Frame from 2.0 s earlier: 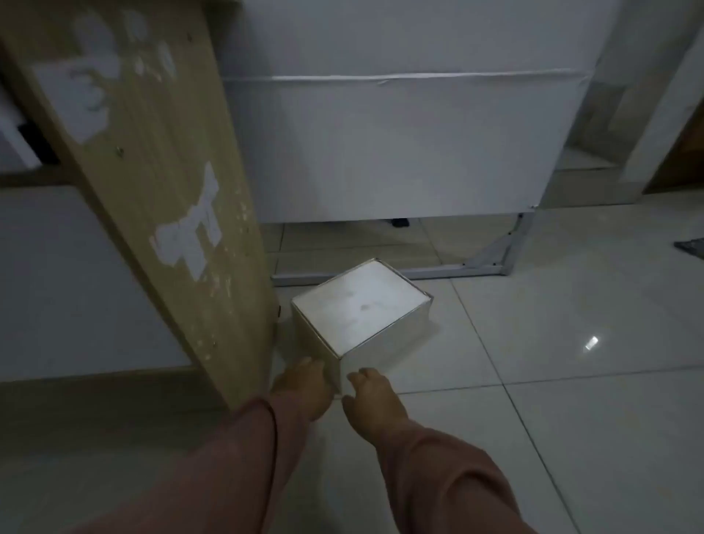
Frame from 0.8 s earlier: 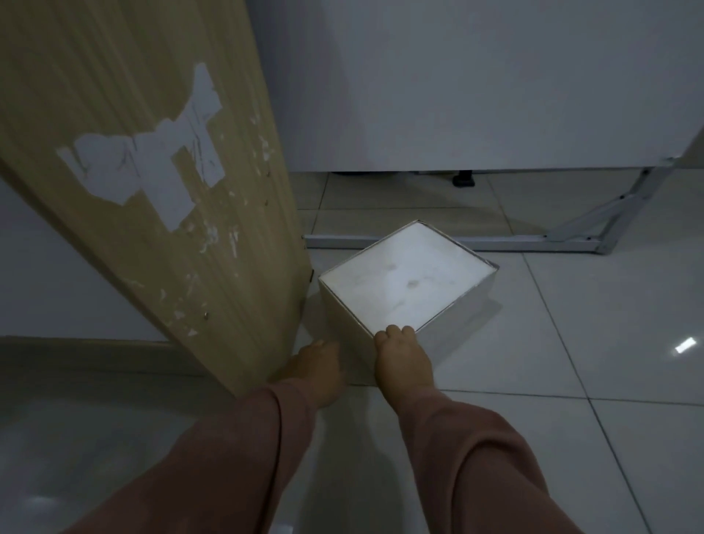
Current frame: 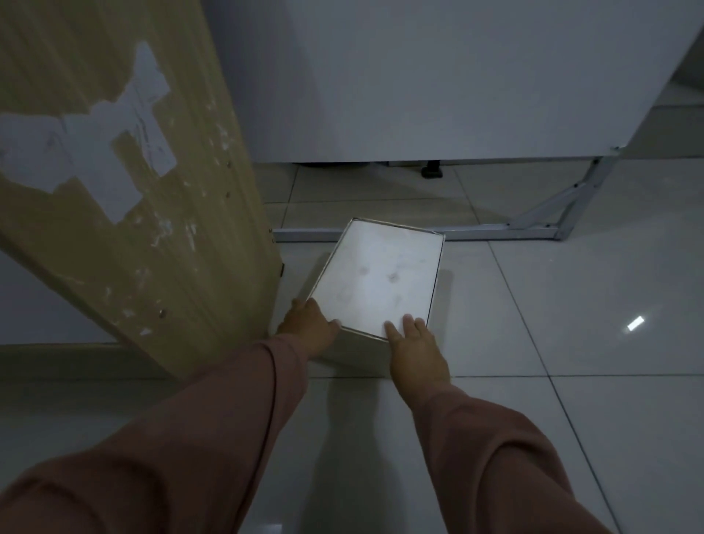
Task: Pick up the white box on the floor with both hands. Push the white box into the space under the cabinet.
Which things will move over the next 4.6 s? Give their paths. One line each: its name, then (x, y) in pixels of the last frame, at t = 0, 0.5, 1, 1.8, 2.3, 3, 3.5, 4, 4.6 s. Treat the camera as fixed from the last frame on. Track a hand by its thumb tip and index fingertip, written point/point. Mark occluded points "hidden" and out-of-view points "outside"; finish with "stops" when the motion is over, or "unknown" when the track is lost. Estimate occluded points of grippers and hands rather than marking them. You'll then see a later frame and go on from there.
white cardboard box: (381, 285) (380, 290) (380, 292) (361, 368) (358, 389) (370, 382) (376, 379) (342, 371) (293, 398)
left hand: (340, 317)/(313, 301) (330, 321)/(309, 324) (327, 328)/(317, 329) (296, 427)/(283, 423) (288, 417)/(285, 427) (293, 402)/(324, 422) (298, 387)/(332, 416) (275, 401)/(302, 422) (195, 435)/(235, 463)
right hand: (407, 346)/(389, 312) (410, 335)/(423, 322) (421, 335)/(453, 321) (410, 436)/(445, 417) (401, 441)/(443, 406) (414, 421)/(451, 396) (416, 409)/(470, 400) (385, 387)/(435, 383) (332, 416)/(404, 400)

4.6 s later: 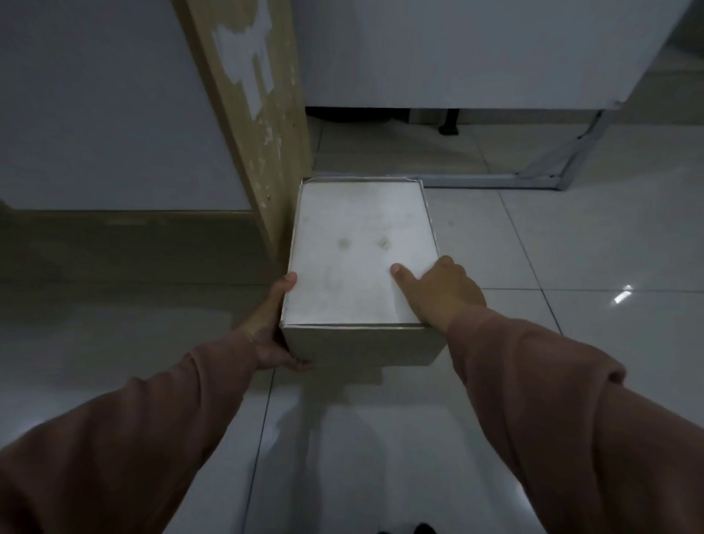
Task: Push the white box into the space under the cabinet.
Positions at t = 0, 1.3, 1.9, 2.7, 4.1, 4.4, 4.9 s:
white cardboard box: (362, 261) (141, 410) (127, 389) (175, 368) (181, 329) (188, 310) (200, 282)
left hand: (299, 276)/(321, 303) (26, 438)/(82, 464) (31, 420)/(71, 441) (113, 392)/(125, 390) (132, 462)/(138, 388) (139, 442)/(146, 367) (163, 374)/(162, 315)
right hand: (396, 261)/(440, 264) (168, 439)/(255, 394) (156, 385)/(230, 355) (200, 389)/(247, 350) (188, 425)/(175, 379) (198, 394)/(186, 353) (208, 360)/(203, 321)

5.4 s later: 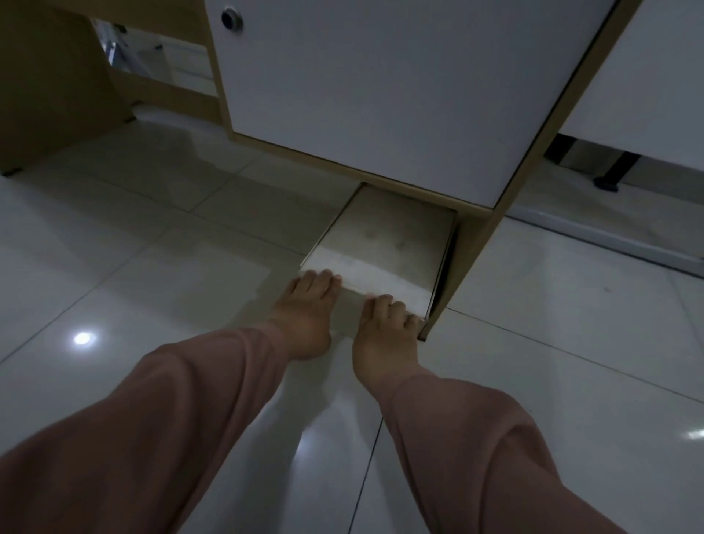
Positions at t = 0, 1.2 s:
white cardboard box: (384, 250) (393, 234)
left hand: (325, 329)/(336, 269) (346, 317)/(347, 265)
right hand: (366, 353)/(377, 319) (388, 311)/(400, 273)

